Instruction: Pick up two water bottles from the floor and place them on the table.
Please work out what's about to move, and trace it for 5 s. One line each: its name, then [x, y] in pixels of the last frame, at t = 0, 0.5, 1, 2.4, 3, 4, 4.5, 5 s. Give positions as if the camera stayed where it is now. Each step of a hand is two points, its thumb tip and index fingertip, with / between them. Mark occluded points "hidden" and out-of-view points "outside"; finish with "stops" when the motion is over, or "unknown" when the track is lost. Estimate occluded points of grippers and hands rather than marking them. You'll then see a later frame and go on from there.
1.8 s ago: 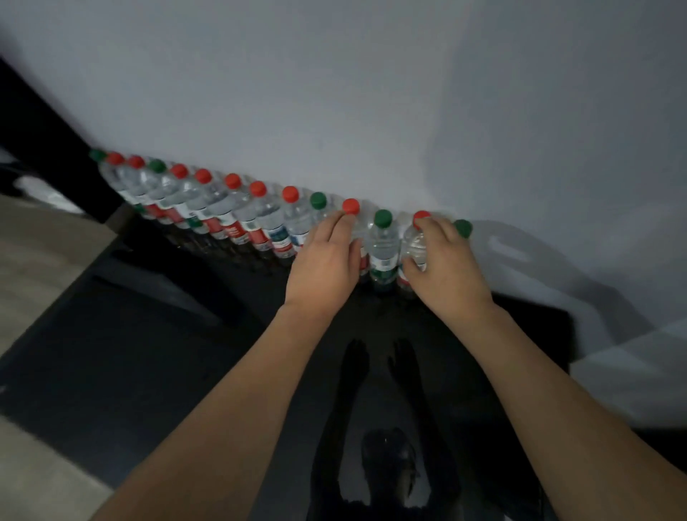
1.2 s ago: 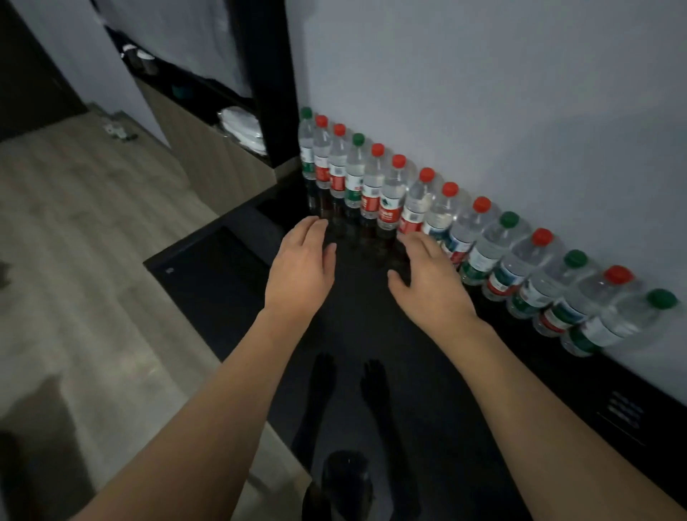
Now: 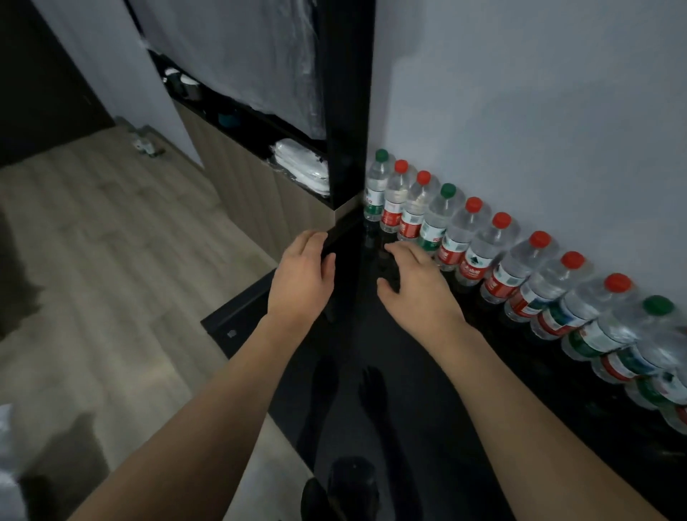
left hand: [330, 255]/[323, 236] [199, 243]/[190, 224] outside outside outside outside outside [50, 58]/[51, 57]
right hand: [381, 278]/[389, 241] [254, 248]/[257, 214] [57, 220]/[59, 193] outside outside outside [23, 17]/[31, 14] [72, 58]/[80, 58]

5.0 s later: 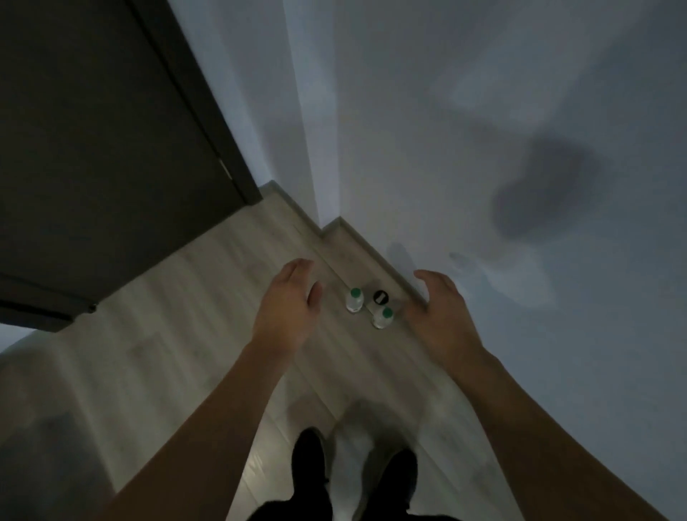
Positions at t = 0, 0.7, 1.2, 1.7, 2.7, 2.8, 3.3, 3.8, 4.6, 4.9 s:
green-capped water bottle: [354, 300] [354, 300] [359, 304] [358, 302] [372, 270] [379, 250] [423, 248] [471, 237] outside hidden
green-capped water bottle: [383, 318] [383, 318] [381, 318] [381, 316] [424, 292] [449, 280] [544, 315] [564, 345] outside hidden
left hand: [318, 282]/[311, 264] [357, 300]/[353, 288] [360, 296]/[361, 286] [361, 297]/[357, 291] [380, 248]/[368, 243] [395, 218]/[379, 209] [495, 170]/[464, 153] [567, 172]/[537, 146] unknown
right hand: [407, 295]/[415, 270] [379, 319]/[389, 305] [382, 315]/[386, 310] [380, 313]/[385, 307] [445, 270]/[455, 272] [485, 256]/[499, 257] [650, 251]/outside outside unknown

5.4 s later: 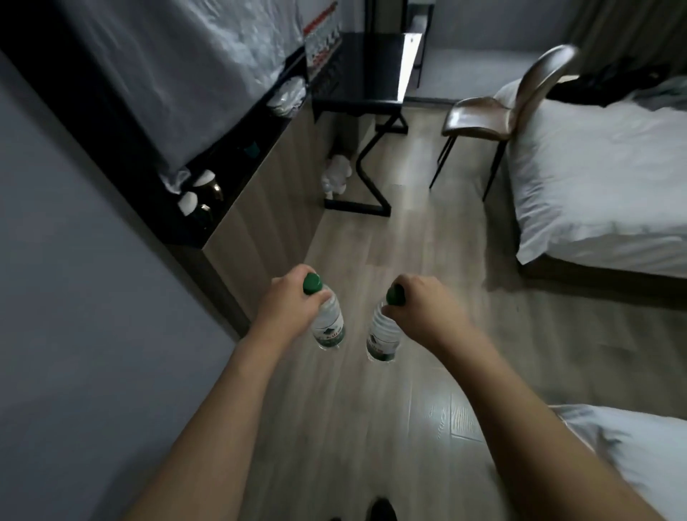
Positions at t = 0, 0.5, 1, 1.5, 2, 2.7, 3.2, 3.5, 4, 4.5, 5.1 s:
green-capped water bottle: [325, 315] [359, 258] [367, 185] [400, 142] [419, 102] [430, 66] [430, 46] [424, 38] [417, 25] [401, 21] [394, 12]
green-capped water bottle: [384, 328] [417, 276] [408, 191] [435, 146] [446, 111] [452, 67] [449, 44] [444, 34] [435, 23] [421, 20] [410, 13]
left hand: [328, 290]/[317, 281] [368, 225]/[360, 220] [375, 149]/[369, 144] [412, 105]/[407, 101] [429, 67]/[425, 64] [440, 35]/[437, 31] [439, 16]/[436, 13] [432, 9]/[430, 6] outside outside outside
right hand: [384, 305]/[397, 298] [421, 248]/[431, 243] [411, 162]/[419, 159] [440, 117]/[446, 116] [449, 83]/[456, 83] [454, 42]/[461, 42] [452, 19]/[458, 20] [446, 11]/[452, 12] [438, 0]/[441, 1] outside outside

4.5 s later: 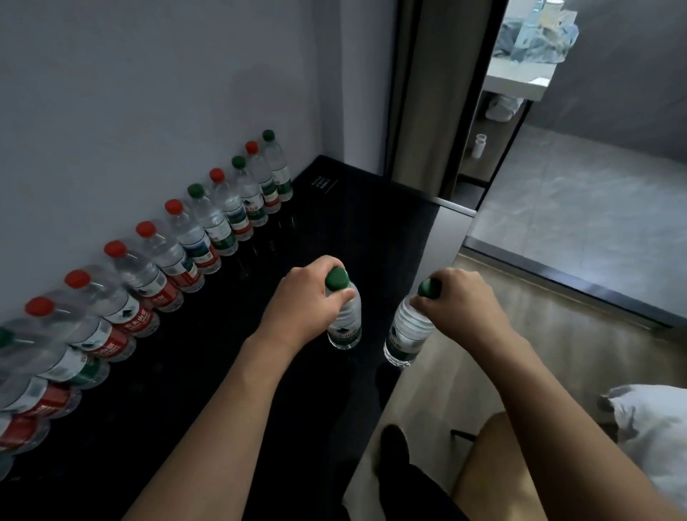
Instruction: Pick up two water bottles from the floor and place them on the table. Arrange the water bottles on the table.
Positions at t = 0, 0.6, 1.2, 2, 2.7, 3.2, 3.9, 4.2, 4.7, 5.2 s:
green-capped water bottle: [343, 312] [359, 237] [336, 197] [299, 169] [288, 169] [288, 172] [291, 161] [291, 161] [291, 161] hidden
green-capped water bottle: [410, 327] [407, 248] [369, 194] [313, 164] [297, 163] [296, 163] [305, 156] [305, 156] [305, 156] hidden
left hand: [354, 292]/[347, 280] [376, 194]/[369, 184] [349, 146]/[341, 137] [303, 125]/[298, 123] [285, 127]/[283, 123] [286, 128]/[277, 122] [265, 133]/[249, 126] [208, 188]/[181, 179] [118, 288]/[84, 286] outside
right hand: [416, 295]/[432, 297] [414, 201]/[421, 199] [373, 146]/[377, 144] [313, 123]/[316, 120] [296, 122]/[296, 120] [296, 123]/[294, 118] [289, 125]/[271, 108] [242, 176]/[218, 156] [161, 256]/[123, 240] [16, 406]/outside

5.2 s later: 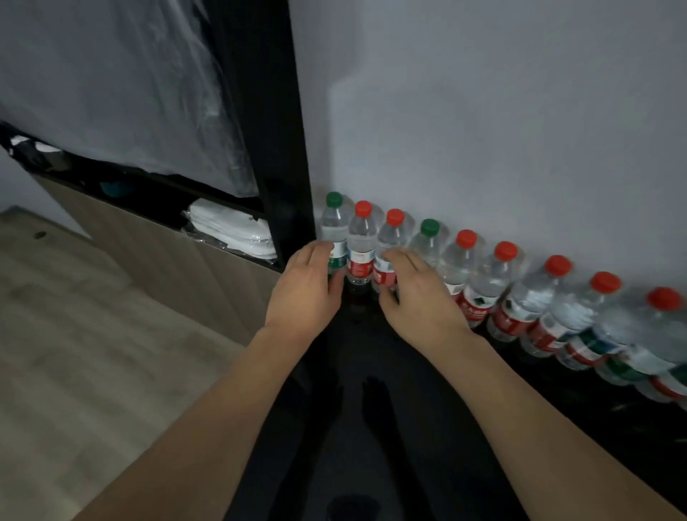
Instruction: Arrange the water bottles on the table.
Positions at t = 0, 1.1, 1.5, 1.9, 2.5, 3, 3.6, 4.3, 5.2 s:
left hand: [341, 270]/[332, 247] [325, 273]/[315, 257] [327, 256]/[322, 244] [331, 255]/[328, 243] [334, 258]/[328, 243] [336, 259]/[329, 246] [338, 262]/[329, 250] [337, 263]/[328, 249] [359, 280]/[353, 271]
right hand: [387, 286]/[384, 252] [343, 287]/[339, 265] [337, 240]/[327, 221] [340, 233]/[326, 213] [340, 228]/[319, 217] [338, 229]/[321, 221] [342, 235]/[323, 225] [345, 238]/[321, 227] [355, 234]/[347, 224]

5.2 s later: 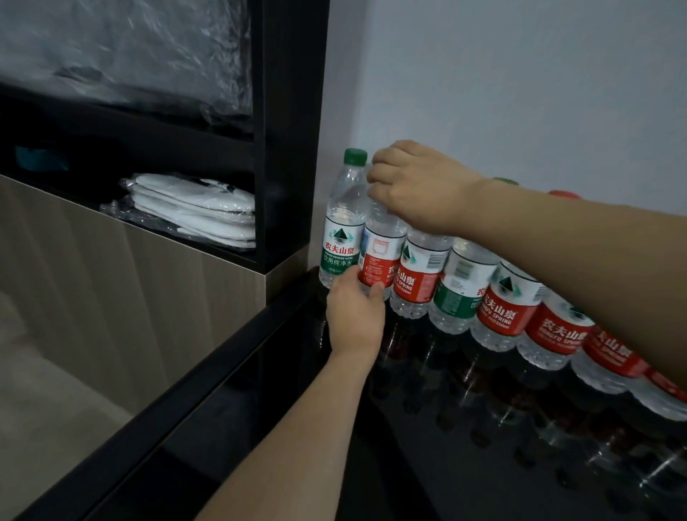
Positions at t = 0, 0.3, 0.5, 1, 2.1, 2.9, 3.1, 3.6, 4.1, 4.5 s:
left hand: [381, 281]/[371, 271] [377, 281]/[364, 271] [379, 282]/[364, 273] [383, 280]/[360, 269] [384, 276]/[366, 272] [375, 274]/[367, 270] [372, 273]/[367, 274] [373, 279]/[368, 266] [379, 276]/[362, 263] [386, 277]/[362, 259]
right hand: [389, 192]/[375, 185] [395, 205]/[375, 193] [392, 201]/[368, 192] [398, 209]/[366, 195] [402, 201]/[382, 184] [401, 209]/[378, 190] [397, 211]/[377, 200] [396, 215]/[375, 204] [391, 209]/[368, 192] [384, 185]/[389, 160]

